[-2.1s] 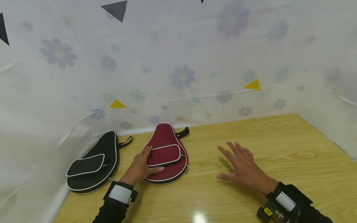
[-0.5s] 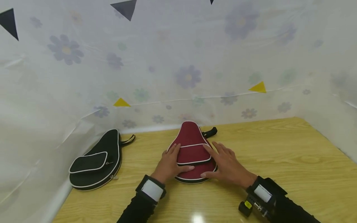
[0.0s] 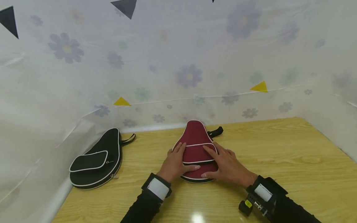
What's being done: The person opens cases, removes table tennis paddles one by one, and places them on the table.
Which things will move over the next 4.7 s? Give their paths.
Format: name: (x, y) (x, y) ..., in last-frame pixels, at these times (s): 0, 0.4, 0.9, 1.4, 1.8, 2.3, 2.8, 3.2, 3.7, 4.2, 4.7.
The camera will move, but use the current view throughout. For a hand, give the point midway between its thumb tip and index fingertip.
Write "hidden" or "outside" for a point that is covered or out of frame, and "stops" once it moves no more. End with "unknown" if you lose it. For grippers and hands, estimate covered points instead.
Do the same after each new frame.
red table tennis paddle case: (196, 153) (196, 153) (196, 153) (197, 153) (198, 154) (200, 155) (201, 156) (202, 157) (202, 157) stops
right hand: (205, 160) (206, 162) (205, 162) (202, 152) (202, 154) (204, 158) (205, 160) (204, 162) (203, 163) (199, 169) (199, 172)

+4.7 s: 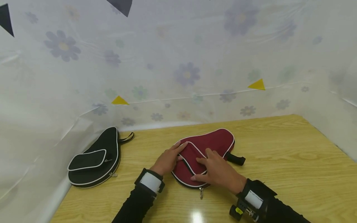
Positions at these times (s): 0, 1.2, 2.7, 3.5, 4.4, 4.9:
left hand: (186, 150) (187, 149) (177, 159) (185, 196) (181, 196) (179, 191)
right hand: (197, 170) (193, 173) (186, 164) stops

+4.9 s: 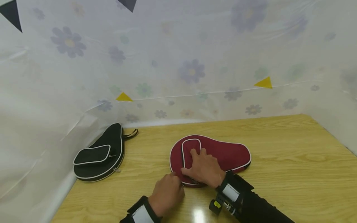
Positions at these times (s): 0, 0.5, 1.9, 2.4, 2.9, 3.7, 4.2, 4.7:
red table tennis paddle case: (207, 159) (207, 159) (203, 158) (200, 158) stops
right hand: (190, 162) (190, 165) (197, 171) (198, 170) (201, 171) (194, 161) stops

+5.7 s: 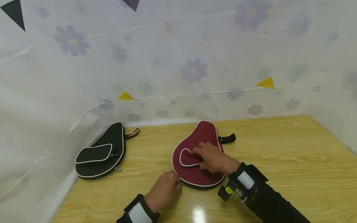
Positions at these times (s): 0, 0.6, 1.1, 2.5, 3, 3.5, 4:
right hand: (199, 159) (201, 157) (202, 157) (188, 160) (190, 161) (192, 163) (194, 167)

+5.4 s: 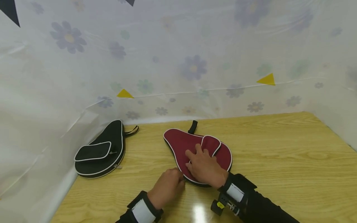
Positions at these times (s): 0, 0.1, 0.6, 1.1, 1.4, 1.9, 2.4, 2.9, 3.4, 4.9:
right hand: (190, 162) (189, 162) (190, 162) (190, 163) (193, 165) (199, 167) (202, 168) (198, 162) (200, 164) (201, 163)

